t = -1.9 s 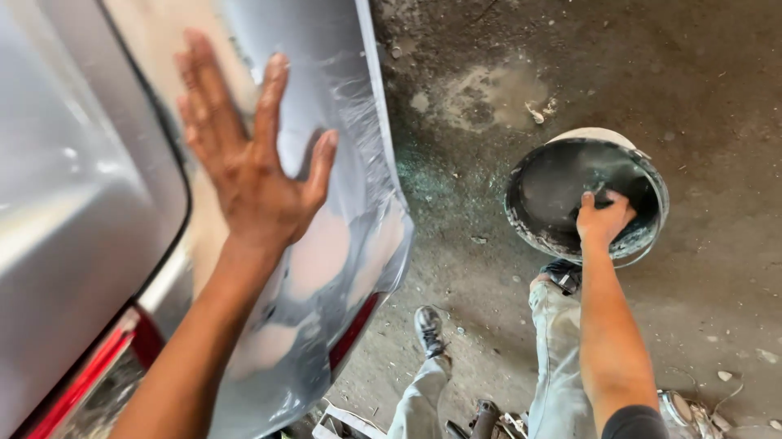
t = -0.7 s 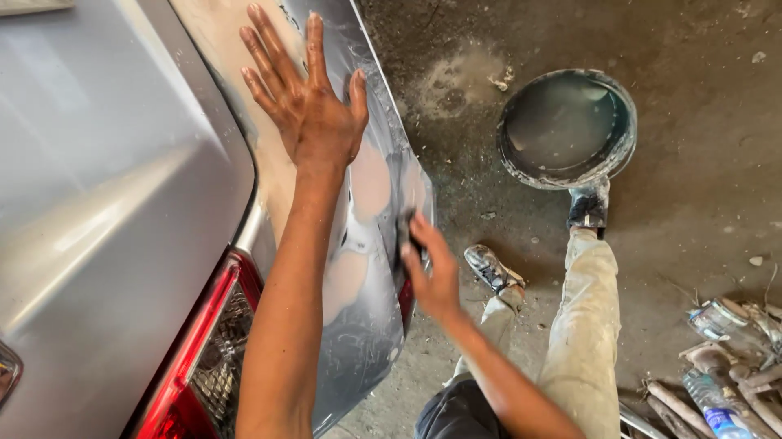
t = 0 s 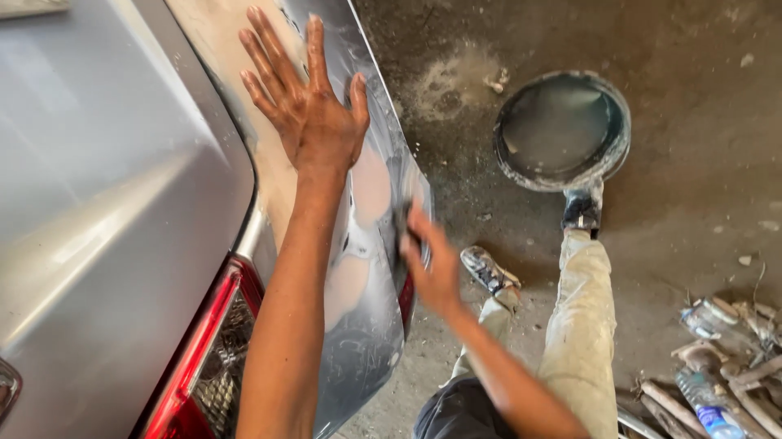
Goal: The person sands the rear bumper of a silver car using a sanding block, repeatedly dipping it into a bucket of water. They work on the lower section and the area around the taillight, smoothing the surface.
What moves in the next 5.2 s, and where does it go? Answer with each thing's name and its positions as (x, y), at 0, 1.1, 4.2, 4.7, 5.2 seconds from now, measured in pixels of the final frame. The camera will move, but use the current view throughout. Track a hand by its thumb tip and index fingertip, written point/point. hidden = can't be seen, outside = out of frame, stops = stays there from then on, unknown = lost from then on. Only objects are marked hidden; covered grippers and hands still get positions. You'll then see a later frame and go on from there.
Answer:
black sanding block with sandpaper: (404, 232) (405, 229) (405, 236) (404, 252) (409, 232)
right hand: (407, 239)/(412, 213) (411, 230)/(414, 203) (403, 247)/(410, 222) (402, 268)/(409, 243) (406, 247)/(413, 223)

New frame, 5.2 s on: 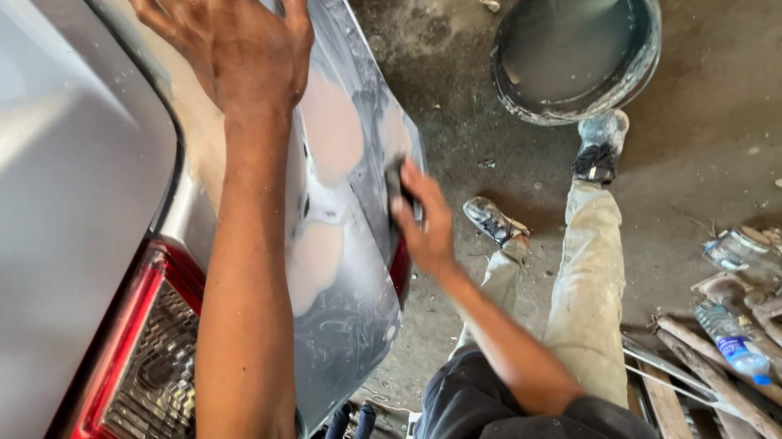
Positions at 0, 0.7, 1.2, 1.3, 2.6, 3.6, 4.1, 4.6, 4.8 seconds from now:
black sanding block with sandpaper: (398, 189) (408, 189) (402, 234) (408, 152) (401, 236) (399, 233) (403, 185) (400, 155) (403, 223)
left hand: outside outside outside outside outside outside (282, 4)/outside (281, 0)/outside outside
right hand: (397, 207)/(402, 179) (406, 199)/(413, 173) (401, 251)/(409, 219) (404, 179)/(412, 148) (397, 238)/(404, 213) (397, 248)/(401, 222) (399, 201)/(404, 172) (398, 170)/(406, 138) (402, 232)/(408, 204)

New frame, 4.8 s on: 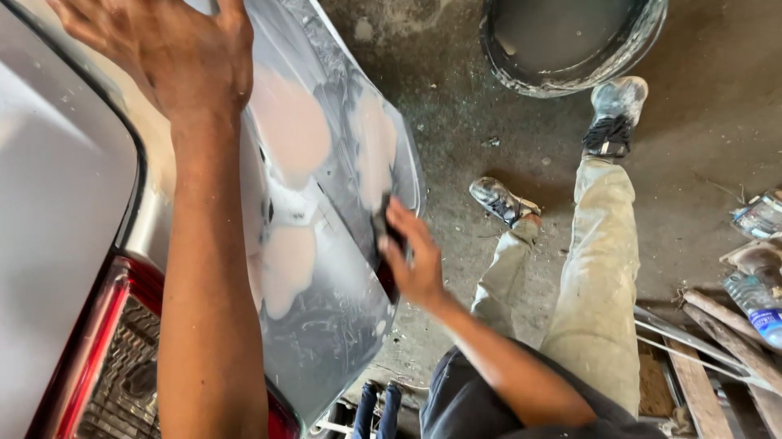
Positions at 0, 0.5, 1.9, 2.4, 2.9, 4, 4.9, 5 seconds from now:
black sanding block with sandpaper: (385, 227) (544, 50) (369, 94) (377, 142) (343, 66) (349, 73) (418, 117) (491, 54)
right hand: (385, 236)/(390, 207) (542, 49)/(557, 33) (373, 116)/(375, 85) (372, 139)/(375, 107) (354, 90)/(353, 56) (362, 100)/(361, 66) (427, 108)/(425, 84) (488, 66)/(488, 47)

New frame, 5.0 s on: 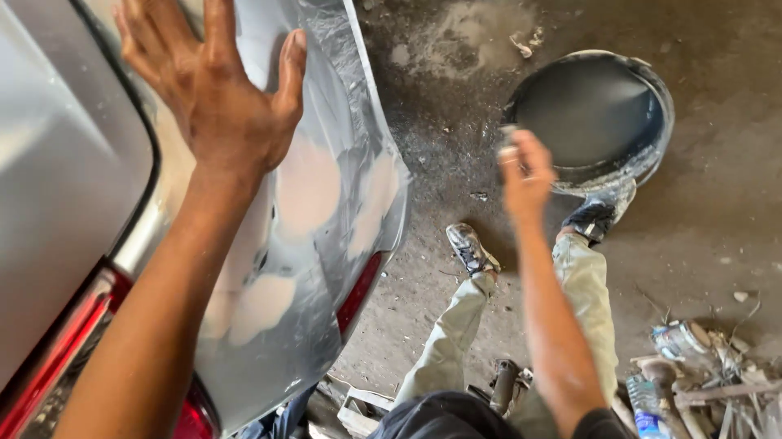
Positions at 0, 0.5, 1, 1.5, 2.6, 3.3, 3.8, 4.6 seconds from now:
black sanding block with sandpaper: (512, 146) (575, 125) (382, 178) (386, 200) (388, 148) (389, 170) (392, 168) (396, 195)
right hand: (505, 155)/(512, 138) (559, 128)/(576, 119) (379, 196)/(395, 166) (382, 192)/(393, 160) (384, 166)/(394, 145) (386, 168)/(394, 146) (388, 185)/(398, 163) (389, 187)/(399, 167)

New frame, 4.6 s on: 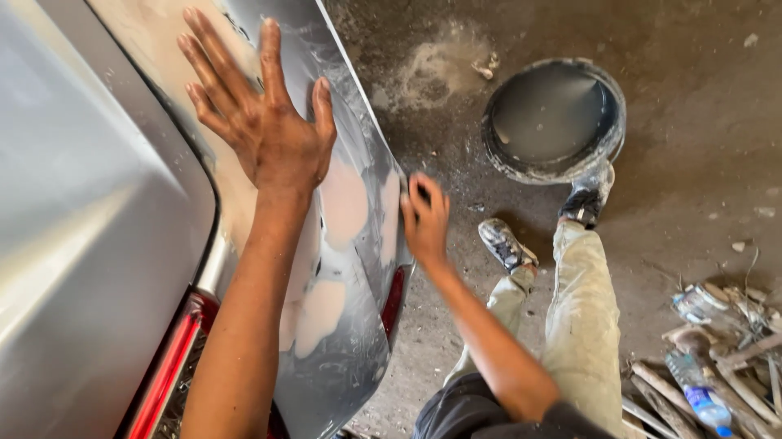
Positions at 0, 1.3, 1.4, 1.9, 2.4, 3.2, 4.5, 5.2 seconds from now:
black sanding block with sandpaper: (411, 195) (397, 157) (404, 224) (391, 222) (392, 176) (396, 226) (389, 271) (392, 174)
left hand: (322, 83)/(272, 22) (321, 78)/(264, 23) (322, 75)/(262, 21) (322, 79)/(269, 25) (320, 78)/(263, 22) (323, 78)/(268, 30) (316, 78)/(269, 39) (316, 75)/(268, 40)
right hand: (403, 189)/(408, 170) (403, 184)/(408, 158) (404, 222)/(409, 195) (395, 227)/(401, 199) (397, 207)/(401, 177) (395, 232)/(403, 201) (392, 276)/(400, 243) (395, 205)/(402, 176)

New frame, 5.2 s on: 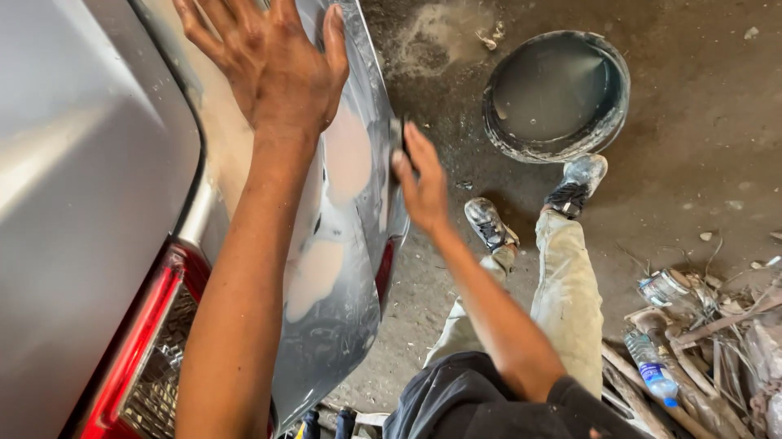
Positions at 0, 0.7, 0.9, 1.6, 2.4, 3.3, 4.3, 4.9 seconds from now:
black sanding block with sandpaper: (398, 144) (402, 154) (389, 228) (401, 156) (403, 195) (524, 165) (567, 198) (696, 90)
right hand: (399, 178)/(408, 148) (399, 177)/(407, 146) (392, 230)/(402, 197) (397, 191)/(408, 159) (405, 205)/(415, 175) (525, 175)/(529, 146) (573, 184)/(559, 183) (677, 78)/(679, 84)

